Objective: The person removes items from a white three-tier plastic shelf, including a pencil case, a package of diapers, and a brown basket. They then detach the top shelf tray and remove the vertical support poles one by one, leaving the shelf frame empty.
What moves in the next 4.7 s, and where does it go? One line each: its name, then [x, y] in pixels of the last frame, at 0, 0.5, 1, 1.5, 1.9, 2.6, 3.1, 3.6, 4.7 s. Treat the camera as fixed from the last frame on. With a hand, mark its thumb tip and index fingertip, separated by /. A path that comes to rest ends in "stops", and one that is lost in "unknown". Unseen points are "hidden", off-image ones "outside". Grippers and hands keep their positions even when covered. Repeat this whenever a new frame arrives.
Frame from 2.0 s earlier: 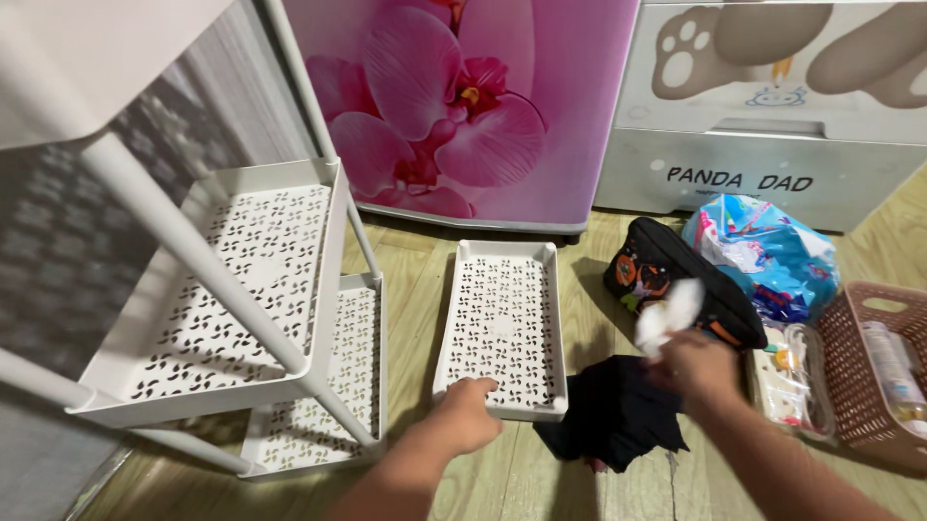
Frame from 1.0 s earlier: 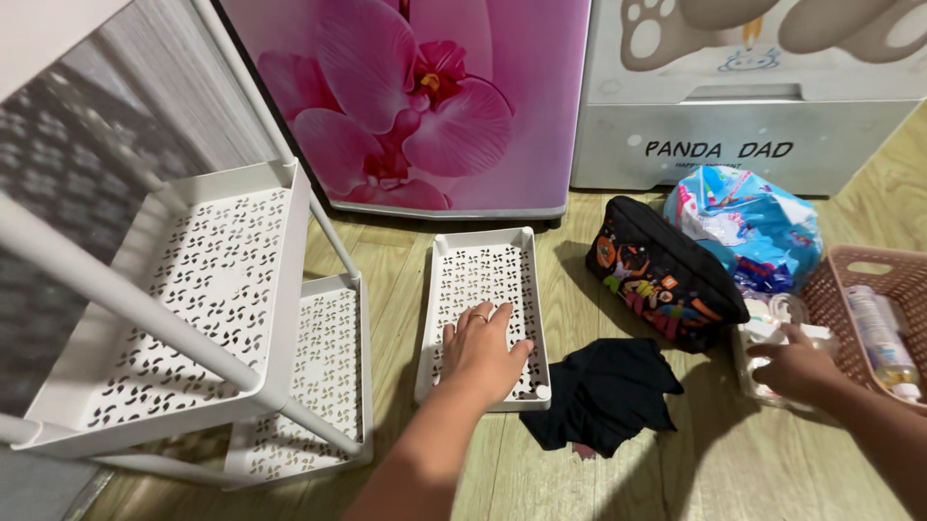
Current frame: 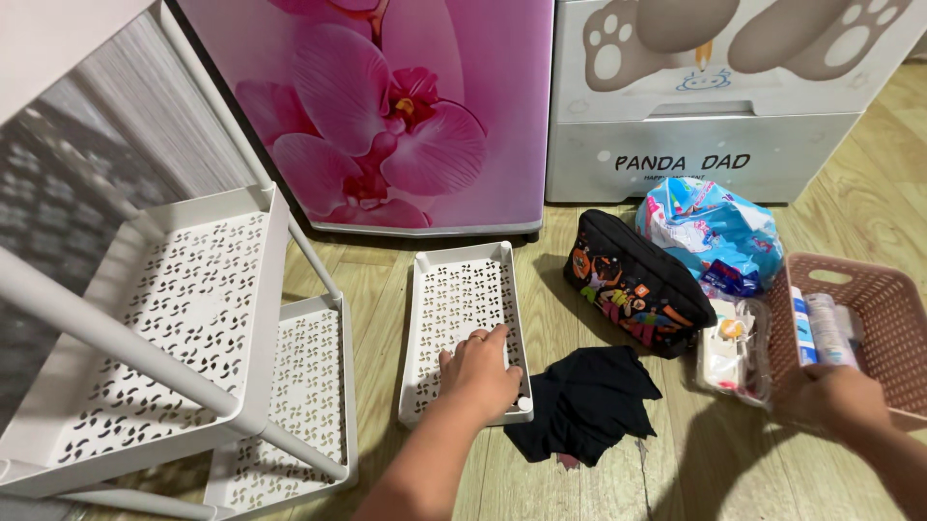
white tiered plastic shelf: [159, 326] [159, 326] [159, 326] [159, 326] [159, 326] [159, 326] [254, 305] [253, 303] [270, 318]
left hand: [516, 373]/[501, 327] [509, 369]/[490, 328] [448, 319]/[417, 262] [212, 269]/[126, 149] outside outside outside outside unknown
right hand: [796, 377]/[806, 384] [759, 381]/[771, 346] [609, 307]/[609, 254] [467, 285]/[465, 206] [353, 252]/[353, 128] outside unknown

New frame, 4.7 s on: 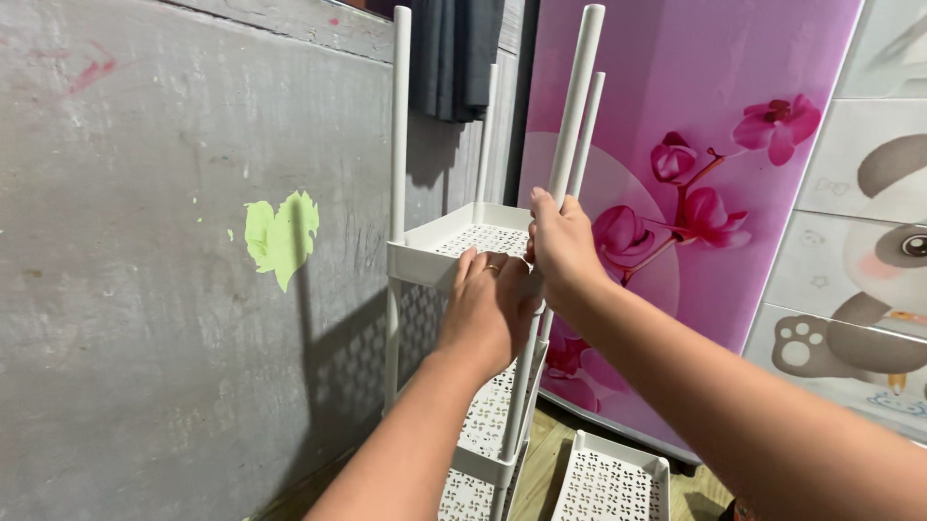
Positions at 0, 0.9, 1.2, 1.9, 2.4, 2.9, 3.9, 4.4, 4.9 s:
white tiered plastic shelf: [490, 405] [490, 411] [491, 415] [441, 379] [477, 400] [465, 394] [448, 398] stops
white support pole: [571, 133] [578, 136] [582, 123] [601, 135] [575, 136] [571, 140] [569, 147] [570, 138] [569, 138]
left hand: [529, 295]/[529, 271] [536, 305]/[523, 252] [544, 320]/[527, 266] [531, 329]/[537, 269] [529, 295]/[525, 267] [566, 181]/[568, 184] [575, 187]/[574, 189] [569, 200]/[562, 189] [560, 206]/[566, 200]
right hand: [537, 190]/[536, 211] [537, 188]/[544, 204] [536, 176]/[575, 209] [561, 194]/[580, 226] [555, 235]/[549, 229] [536, 297]/[541, 295] [522, 316]/[516, 335] [522, 316]/[514, 333] [520, 321]/[560, 282]

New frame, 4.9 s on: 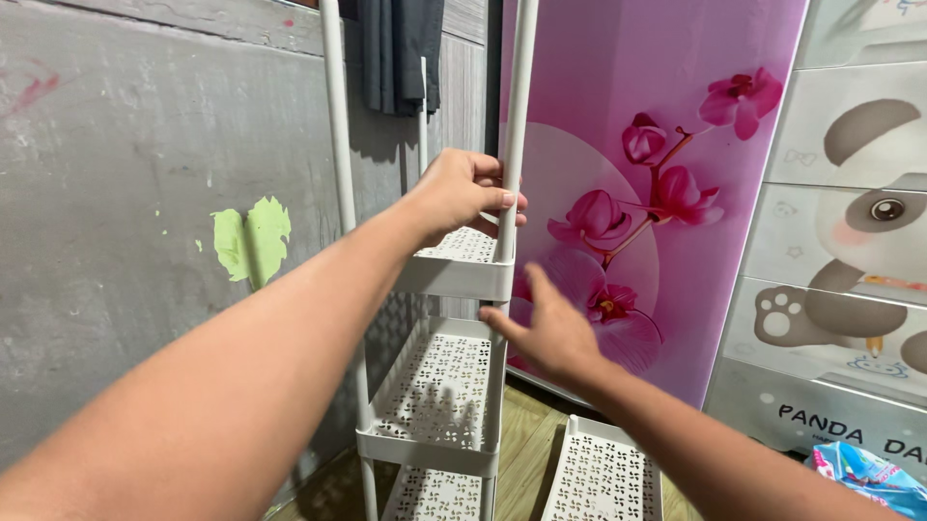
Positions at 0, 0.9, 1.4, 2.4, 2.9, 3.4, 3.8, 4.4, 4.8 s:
white support pole: [516, 127] [509, 134] [511, 125] [510, 129] [510, 132] [509, 132] [509, 131] [514, 132] [577, 102]
left hand: [512, 196]/[520, 189] [517, 190]/[510, 187] [505, 229]/[512, 221] [508, 228]/[500, 224] [508, 228]/[510, 217] [517, 224]/[497, 212] [514, 207]/[508, 219] [513, 209]/[509, 218] [526, 200]/[527, 197]
right hand: [486, 314]/[525, 272] [489, 287]/[510, 239] [495, 298]/[513, 244] [500, 296]/[512, 241] [500, 296]/[514, 244] [498, 294]/[508, 238] [498, 295]/[511, 241] [497, 296]/[510, 237] [495, 295]/[504, 235]

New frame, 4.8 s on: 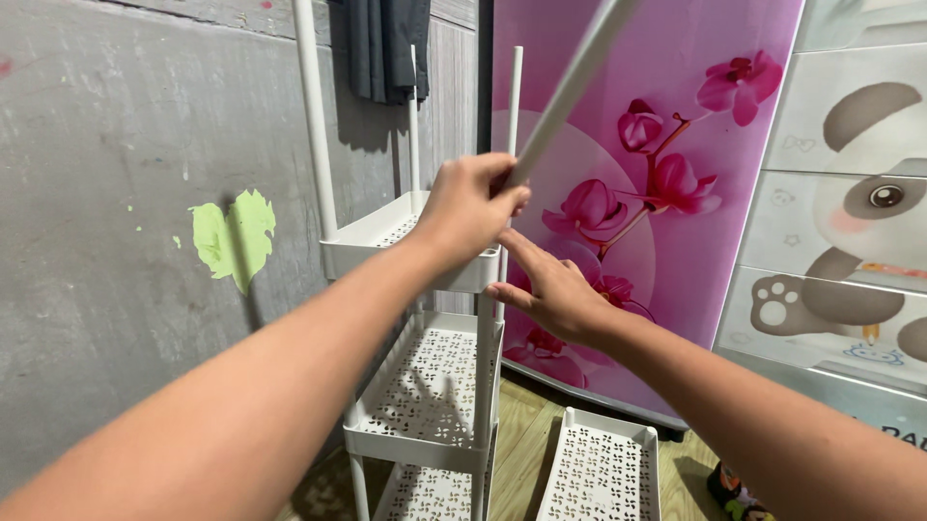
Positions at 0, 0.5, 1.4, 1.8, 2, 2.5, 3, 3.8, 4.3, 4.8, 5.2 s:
white tiered plastic shelf: [429, 385] [431, 377] [431, 377] [431, 377] [431, 377] [431, 377] [431, 377] [474, 364] [501, 362] [552, 385] [525, 388]
white support pole: [571, 87] [467, 111] [640, 294] [655, 433] [644, 460] [646, 468] stops
white support pole: [316, 116] [316, 116] [316, 116] [316, 116] [316, 116] [316, 116] [316, 116] [316, 116] [316, 116] [316, 116] [564, 110]
left hand: [518, 191]/[519, 189] [509, 174]/[506, 188] [589, 331]/[573, 295] [574, 404]/[558, 378] [574, 419]/[558, 395] [566, 413]/[560, 390] [530, 343]/[527, 331] [572, 338]/[567, 333] [628, 331]/[610, 307] [617, 225]/[618, 225] [543, 263]/[538, 239]
right hand: [486, 292]/[495, 229] [505, 271]/[506, 239] [631, 342]/[625, 351] [667, 490]/[665, 491] [662, 512]/[664, 510] [643, 506]/[640, 503] [624, 416]/[623, 409] [692, 396]/[683, 394] [731, 401]/[717, 391] [684, 289]/[667, 282] [570, 171]/[562, 176]

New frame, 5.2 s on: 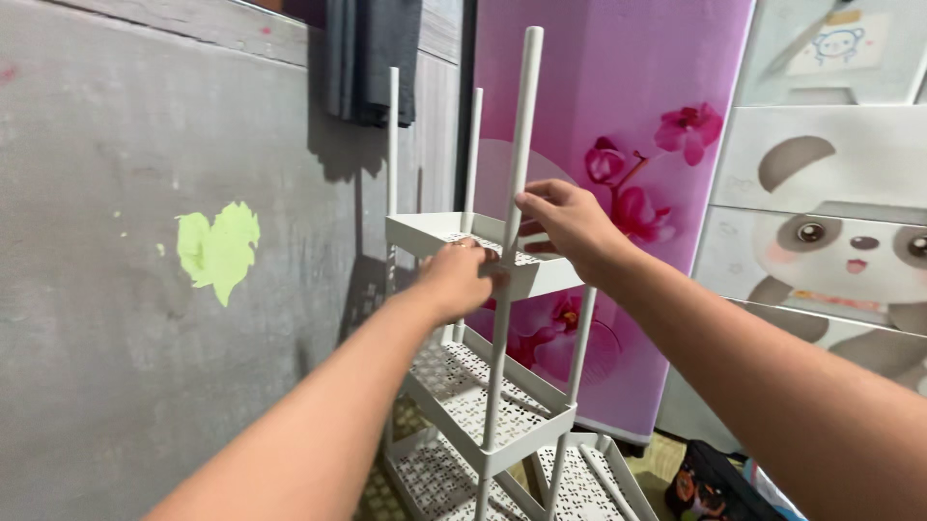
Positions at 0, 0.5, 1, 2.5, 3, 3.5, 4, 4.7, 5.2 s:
white tiered plastic shelf: [478, 391] [469, 403] stops
white support pole: [521, 142] [531, 152] [529, 150] [545, 154] [549, 154] [573, 153] [596, 150] stops
left hand: [500, 277]/[497, 256] [504, 296]/[500, 270] [508, 299]/[500, 264] [519, 320]/[502, 258] [530, 316]/[506, 252] [532, 322]/[516, 265] [505, 325]/[496, 252] [507, 324]/[498, 250] [513, 330]/[497, 251]
right hand: [523, 195]/[518, 199] [506, 174]/[511, 201] [501, 176]/[515, 205] [514, 186]/[534, 207] [519, 184]/[523, 195] [536, 178]/[564, 206] [565, 179]/[574, 200] [571, 179]/[569, 203] [566, 188]/[570, 206]

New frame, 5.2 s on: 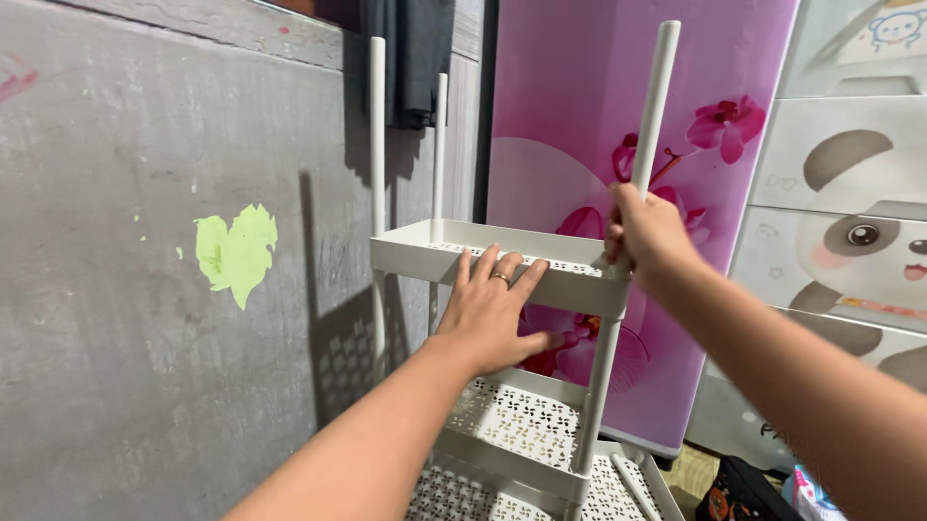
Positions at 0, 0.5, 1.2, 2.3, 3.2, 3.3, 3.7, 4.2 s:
right hand: [613, 189]/[618, 209] [611, 190]/[638, 218] [614, 170]/[618, 182] [608, 179]/[623, 195] [610, 183]/[636, 202] [610, 181]/[633, 201] [606, 179]/[634, 200] [612, 172]/[637, 198]

